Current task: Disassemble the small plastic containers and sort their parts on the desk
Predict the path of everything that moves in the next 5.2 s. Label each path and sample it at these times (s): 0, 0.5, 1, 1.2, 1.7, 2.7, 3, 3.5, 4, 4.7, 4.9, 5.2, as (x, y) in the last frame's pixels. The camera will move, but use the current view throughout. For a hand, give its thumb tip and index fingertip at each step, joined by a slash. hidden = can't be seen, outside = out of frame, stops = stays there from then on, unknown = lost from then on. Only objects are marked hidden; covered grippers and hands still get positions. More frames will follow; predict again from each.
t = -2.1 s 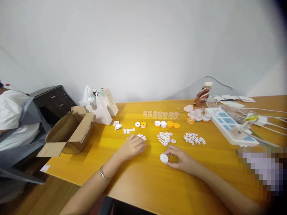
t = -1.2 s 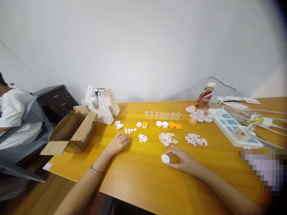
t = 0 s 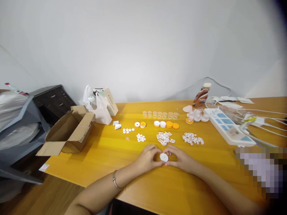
white round plastic base: (164, 157) (142, 130) (133, 125) stops
small white disc: hidden (164, 159) (164, 159) (164, 159) (164, 159) (153, 145) (146, 141) (137, 135) (130, 130) stops
clear plastic cap: (191, 116) (191, 116) (191, 116) (191, 116) (191, 116) (185, 124) (168, 152) (164, 159) (164, 157) (164, 159) stops
orange round plastic insert: (189, 121) (189, 121) (189, 121) (189, 121) (189, 121) (182, 127) (166, 155) (162, 161) (163, 159) (163, 160) stops
bunch of small white printed packets: hidden hidden hidden hidden hidden hidden (168, 152) (164, 159) (164, 157) (165, 159) stops
left hand: (165, 164)/(163, 154) (142, 133)/(141, 130) (133, 126)/(131, 127) (133, 127)/(132, 126) (155, 148)/(157, 139) (152, 146)/(153, 146) (131, 131)/(131, 132) (130, 131)/(130, 132) (167, 170)/(162, 156) (167, 167)/(160, 159) stops
right hand: (164, 163)/(164, 157) (166, 165)/(165, 154) (165, 162)/(165, 157) (165, 162)/(164, 156) (204, 123)/(204, 122) (183, 126)/(186, 121) (169, 156)/(168, 149) (165, 162)/(162, 155) (164, 160)/(164, 158) (161, 159)/(165, 161) (162, 160)/(164, 162) (162, 167)/(161, 151)

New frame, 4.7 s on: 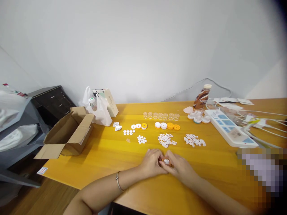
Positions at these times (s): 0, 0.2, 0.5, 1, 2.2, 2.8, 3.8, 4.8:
right hand: (163, 161)/(167, 163) (164, 162)/(166, 165) (164, 170)/(163, 153) (165, 165)/(164, 155) (167, 167)/(165, 155) (166, 165)/(167, 165) (165, 165)/(162, 160) (167, 165)/(164, 163)

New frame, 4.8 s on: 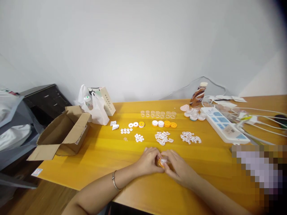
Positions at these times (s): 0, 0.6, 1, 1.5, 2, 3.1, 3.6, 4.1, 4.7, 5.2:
clear plastic cap: (164, 161) (180, 121) (174, 119) stops
bunch of small white printed packets: (163, 161) (163, 161) (163, 161) (163, 161) (163, 158) (162, 158) (158, 148) (163, 146) stops
left hand: (165, 169)/(159, 160) (168, 172)/(160, 160) (168, 172)/(160, 160) (168, 172)/(161, 160) (167, 170)/(161, 157) (164, 161)/(164, 157) (159, 150)/(158, 141) (164, 151)/(163, 145) (157, 153)/(164, 146) (160, 152)/(163, 146)
right hand: (164, 163)/(160, 160) (180, 120)/(182, 116) (173, 120)/(176, 117) (165, 153)/(164, 147) (164, 164)/(161, 159) (165, 165)/(166, 163) (165, 156)/(162, 149) (164, 149)/(163, 146) (164, 152)/(163, 152) (166, 147)/(166, 150)

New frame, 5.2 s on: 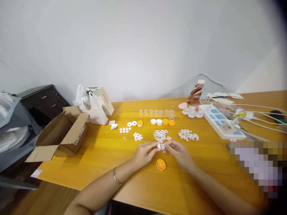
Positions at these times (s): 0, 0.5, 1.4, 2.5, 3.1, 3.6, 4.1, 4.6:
left hand: (158, 150)/(162, 144) (158, 151)/(162, 144) (157, 150)/(159, 142) (159, 148)/(158, 148) (162, 149)/(161, 150) (160, 146)/(159, 148) (158, 146)/(157, 147) (159, 149)/(160, 145)
right hand: (164, 145)/(165, 148) (163, 147)/(163, 145) (168, 135)/(167, 134) (160, 154)/(160, 152) (161, 148)/(164, 149) (164, 145)/(163, 145) (160, 149)/(160, 147) (161, 149)/(160, 146)

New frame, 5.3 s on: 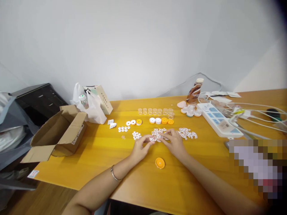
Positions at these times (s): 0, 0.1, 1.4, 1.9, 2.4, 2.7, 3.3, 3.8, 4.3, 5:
orange round plastic insert: (160, 162) (160, 162) (160, 162) (160, 162) (161, 158) (161, 159) (175, 122) (171, 120) stops
left hand: (153, 142)/(154, 138) (154, 143)/(155, 138) (162, 178)/(163, 160) (163, 173)/(162, 159) (165, 170)/(158, 157) (165, 168)/(158, 156) (165, 168)/(162, 157) (164, 169)/(162, 157) (163, 167)/(163, 156) (162, 160)/(163, 159)
right hand: (160, 137)/(158, 133) (159, 138)/(158, 133) (185, 131)/(187, 133) (165, 168)/(165, 155) (162, 165)/(162, 160) (163, 164)/(161, 157) (174, 124)/(178, 118) (170, 121)/(171, 117) (164, 162)/(164, 152) (162, 163)/(163, 158)

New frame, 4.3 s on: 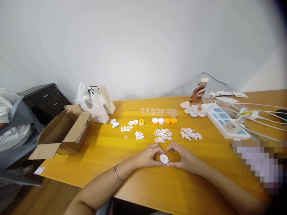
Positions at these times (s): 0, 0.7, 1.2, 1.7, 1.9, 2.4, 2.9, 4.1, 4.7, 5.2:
white round plastic base: (164, 159) (165, 160) (165, 160) (163, 156) (163, 154) (161, 153) stops
left hand: (166, 167)/(165, 156) (165, 160)/(166, 159) (162, 161)/(160, 162) (141, 134)/(141, 136) (138, 132)/(138, 134) (142, 134)/(143, 135) (162, 154)/(161, 152) (163, 151)/(162, 151) (138, 131)/(138, 132) (157, 155)/(157, 148)
right hand: (167, 162)/(167, 153) (165, 164)/(166, 158) (166, 163)/(166, 158) (166, 159)/(165, 155) (166, 157)/(163, 154) (163, 156)/(163, 153) (161, 157)/(162, 151) (161, 155)/(165, 155) (161, 157)/(162, 153) (162, 156)/(161, 153)

